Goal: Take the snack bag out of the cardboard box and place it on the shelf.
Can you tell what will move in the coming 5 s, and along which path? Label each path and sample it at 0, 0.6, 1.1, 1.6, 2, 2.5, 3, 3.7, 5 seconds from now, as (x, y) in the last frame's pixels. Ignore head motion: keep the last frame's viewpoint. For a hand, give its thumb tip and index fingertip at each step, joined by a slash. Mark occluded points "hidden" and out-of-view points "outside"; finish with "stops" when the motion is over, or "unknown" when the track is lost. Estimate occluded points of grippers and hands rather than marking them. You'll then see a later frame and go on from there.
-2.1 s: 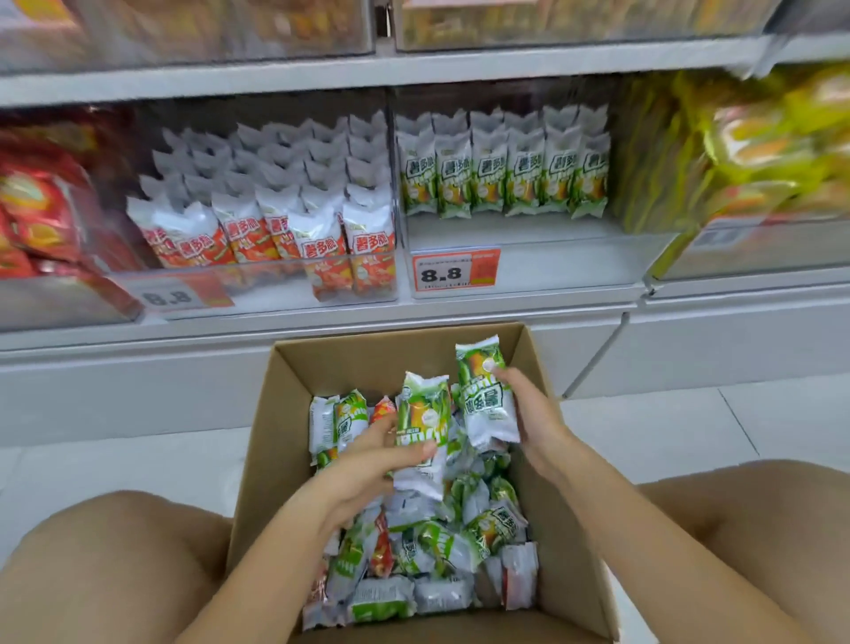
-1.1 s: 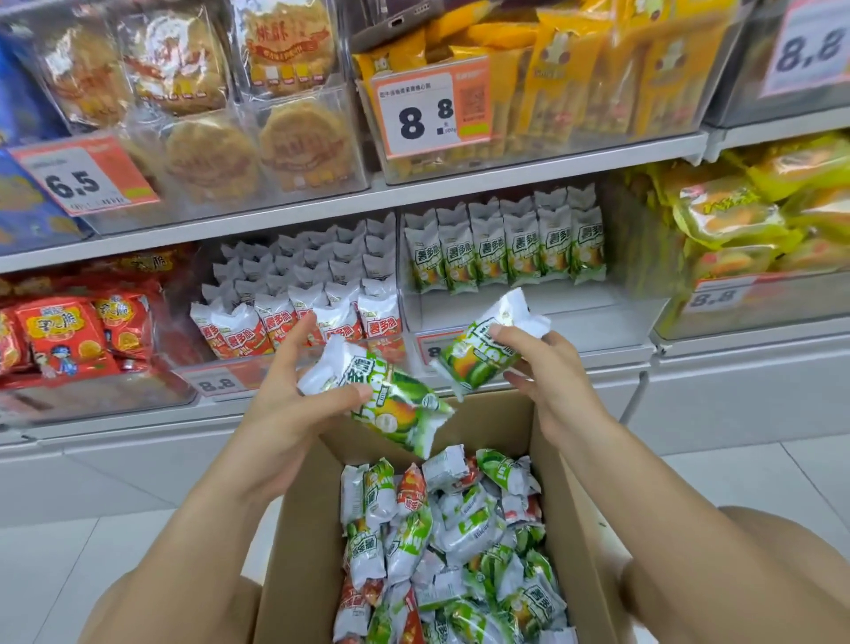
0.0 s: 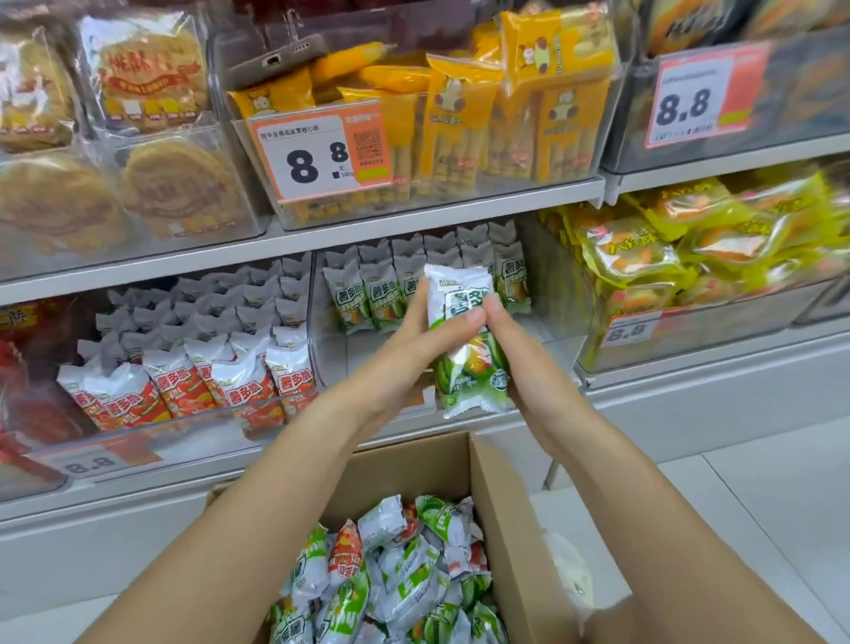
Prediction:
green and white snack bag: (465, 341) (537, 291) (534, 318) (534, 318) (531, 321) (534, 314) (532, 328) stops
green and white snack bag: (498, 348) (517, 269) (515, 281) stops
left hand: (478, 316)/(448, 276) (548, 275)/(529, 282) (552, 314)/(514, 276) (566, 299)/(514, 282) (537, 334)/(496, 270) (544, 334)/(532, 258) (447, 314)/(457, 305) outside/(328, 617) (324, 475)/(318, 451)
right hand: (479, 293)/(462, 290) (543, 349)/(549, 317) (535, 347)/(542, 314) (543, 343)/(543, 313) (543, 346)/(543, 319) (544, 346)/(542, 311) (554, 382)/(543, 368) outside/(453, 634) (426, 472)/(442, 378)

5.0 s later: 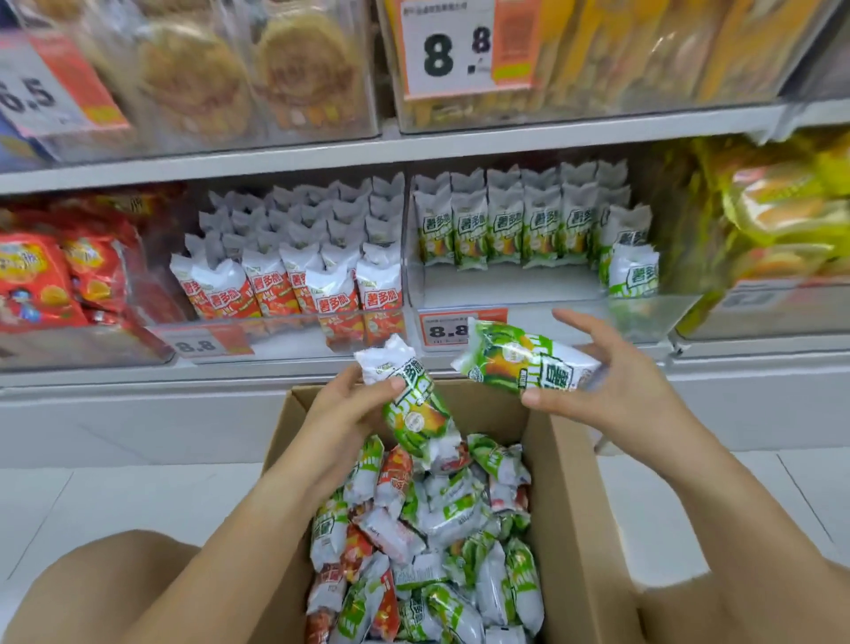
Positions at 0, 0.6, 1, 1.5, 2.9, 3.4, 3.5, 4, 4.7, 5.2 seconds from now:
green and white snack bag: (632, 285) (632, 285) (632, 285) (632, 285) (632, 285) (632, 285) (632, 285) (632, 285) (660, 256) (680, 244)
green and white snack bag: (413, 405) (475, 399) (552, 408) (601, 375) (581, 276) (592, 229) (581, 232) (593, 216) (587, 219) (597, 221)
green and white snack bag: (526, 361) (522, 579) (522, 579) (522, 579) hidden hidden hidden hidden hidden hidden
green and white snack bag: (498, 459) (498, 459) (498, 459) (490, 454) (606, 292) (603, 249) (588, 260) (597, 260) stops
left hand: (414, 387)/(404, 366) (479, 354)/(496, 363) (490, 369)/(511, 392) (516, 457)/(497, 472) (599, 246)/(584, 267) (627, 229)/(600, 232) (619, 244)/(589, 242) (610, 259)/(601, 216) (634, 297)/(638, 230) (605, 261)/(581, 222)
right hand: (521, 399)/(544, 312) (556, 360)/(559, 364) (515, 423)/(522, 394) (585, 394)/(613, 364) (679, 288)/(643, 288) (625, 312)/(647, 273) (625, 310)/(644, 271) (611, 312)/(633, 275) stops

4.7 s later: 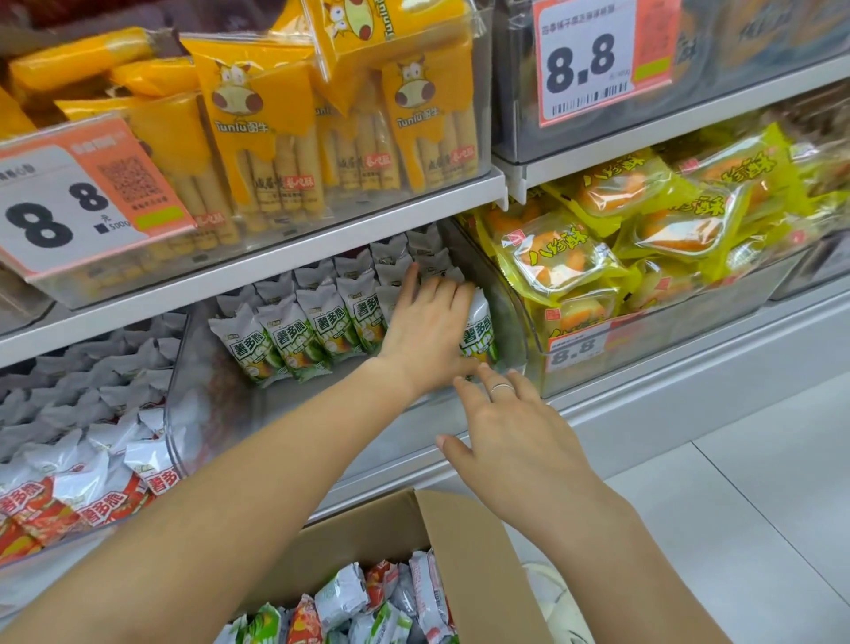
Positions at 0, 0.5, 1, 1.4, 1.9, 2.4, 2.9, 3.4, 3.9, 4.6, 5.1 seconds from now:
green and white snack bag: (422, 345) (422, 347) (461, 338) (468, 334) (471, 341) (485, 353) (489, 362) (481, 348) stops
left hand: (478, 368)/(460, 295) (432, 342)/(400, 303) (474, 328)/(432, 335) (490, 332)/(479, 333) (495, 363)/(460, 341) (496, 352)/(484, 320) (498, 363)/(477, 302) (490, 335)/(472, 296) (389, 335)/(406, 321) outside outside
right hand: (435, 424)/(454, 360) (432, 426)/(451, 362) (433, 428)/(455, 362) (434, 428)/(454, 364) (431, 428)/(451, 378) (464, 415)/(486, 388) (456, 425)/(476, 350) (455, 428)/(473, 351) (423, 426)/(428, 391) outside outside

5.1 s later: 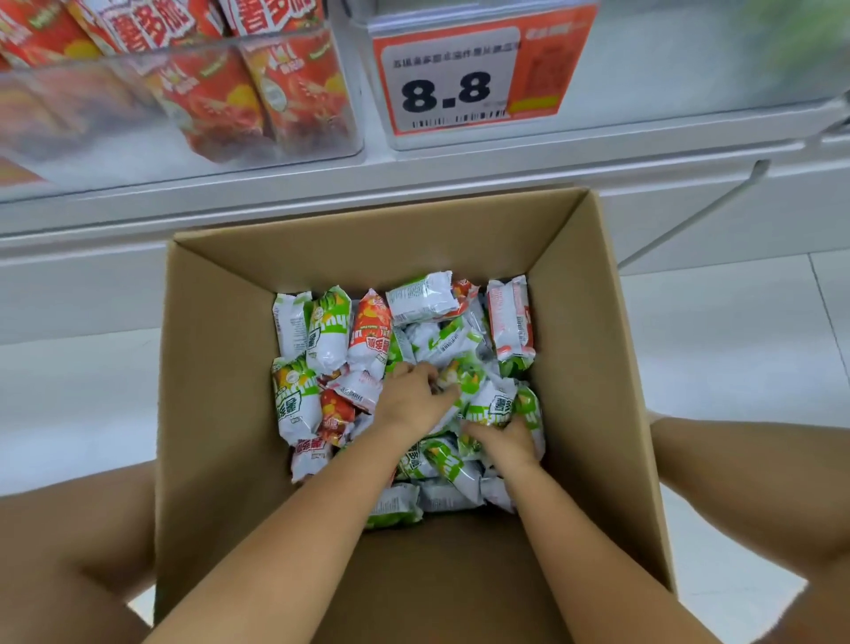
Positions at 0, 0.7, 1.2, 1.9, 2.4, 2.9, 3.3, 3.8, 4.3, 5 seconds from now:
green and white snack bag: (454, 382) (421, 379) (377, 401) hidden hidden outside outside outside outside outside
green and white snack bag: (487, 412) (484, 387) (714, 196) outside outside outside outside outside stops
left hand: (457, 384)/(437, 376) (390, 374)/(405, 363) unknown
right hand: (460, 423)/(489, 414) (455, 410)/(483, 368) (748, 228)/(694, 167) outside outside outside outside outside outside (507, 371)/(511, 338)

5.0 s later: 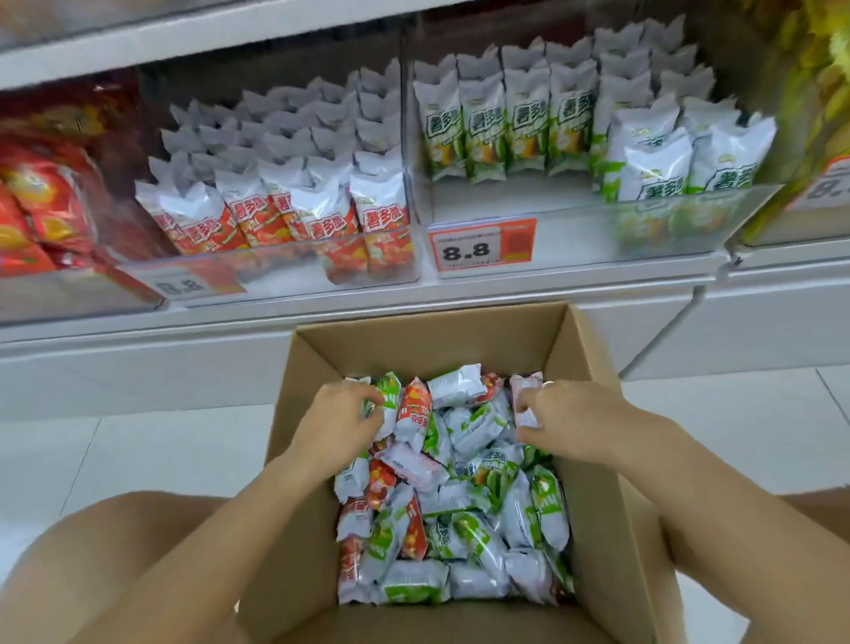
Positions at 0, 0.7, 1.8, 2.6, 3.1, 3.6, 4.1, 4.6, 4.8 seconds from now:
green and white snack bag: (384, 405) (386, 402) (378, 438) (326, 419) (346, 368) (423, 330) (549, 125) (569, 132) (574, 120)
green and white snack bag: (456, 386) (452, 384) (451, 418) (416, 392) (431, 306) (511, 285) (661, 115) (640, 121) (618, 135)
left hand: (378, 409)/(383, 401) (397, 414)/(380, 424) (378, 438)/(355, 434) (301, 358)/(359, 355) (321, 291)/(384, 298) (403, 246)/(461, 269) (602, 75)/(564, 91) (582, 138)/(553, 132) (570, 123)/(558, 110)
right hand: (511, 421)/(517, 402) (449, 384)/(473, 375) (437, 426)/(472, 417) (467, 409)/(412, 371) (450, 315)/(429, 300) (499, 260)/(531, 244) (634, 105)/(685, 12) (628, 150)/(652, 77) (609, 157)/(619, 90)

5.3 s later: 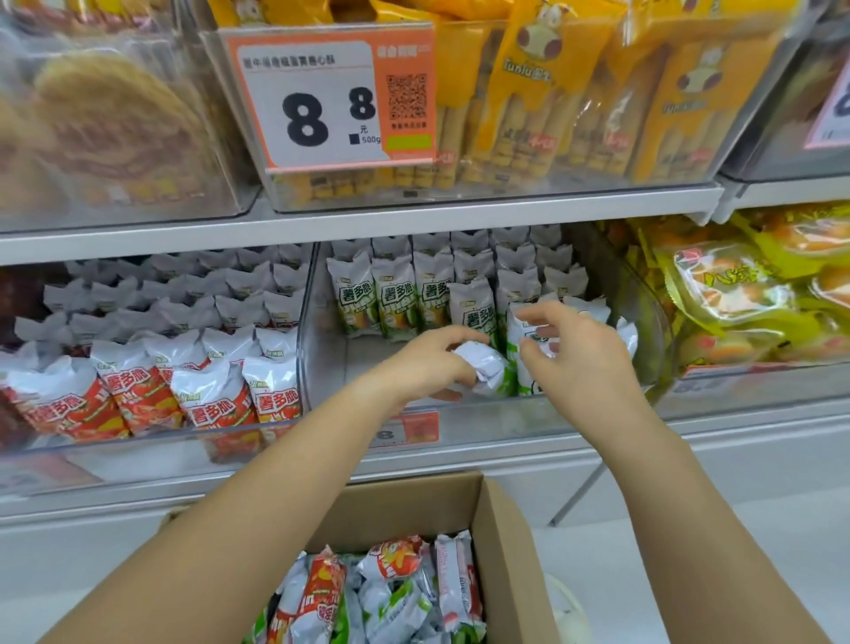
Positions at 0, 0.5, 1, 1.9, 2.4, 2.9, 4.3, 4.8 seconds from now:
green and white snack bag: (542, 365) (547, 375) (540, 375) (545, 378) (537, 386) stops
green and white snack bag: (483, 369) (484, 352) (489, 355) (486, 349) stops
green and white snack bag: (397, 613) (397, 613) (397, 613) (397, 613) (397, 613) (397, 613) (353, 636) outside
left hand: (472, 380)/(489, 341) (465, 315)/(456, 316) (496, 316)/(471, 289) (496, 382)/(477, 326) (458, 353)/(443, 323) (257, 608)/(265, 596) outside outside
right hand: (525, 337)/(514, 310) (545, 355)/(544, 330) (529, 357)/(531, 330) (534, 362)/(535, 332) (520, 386)/(508, 360) outside/(434, 628) outside/(370, 596) outside/(265, 619)

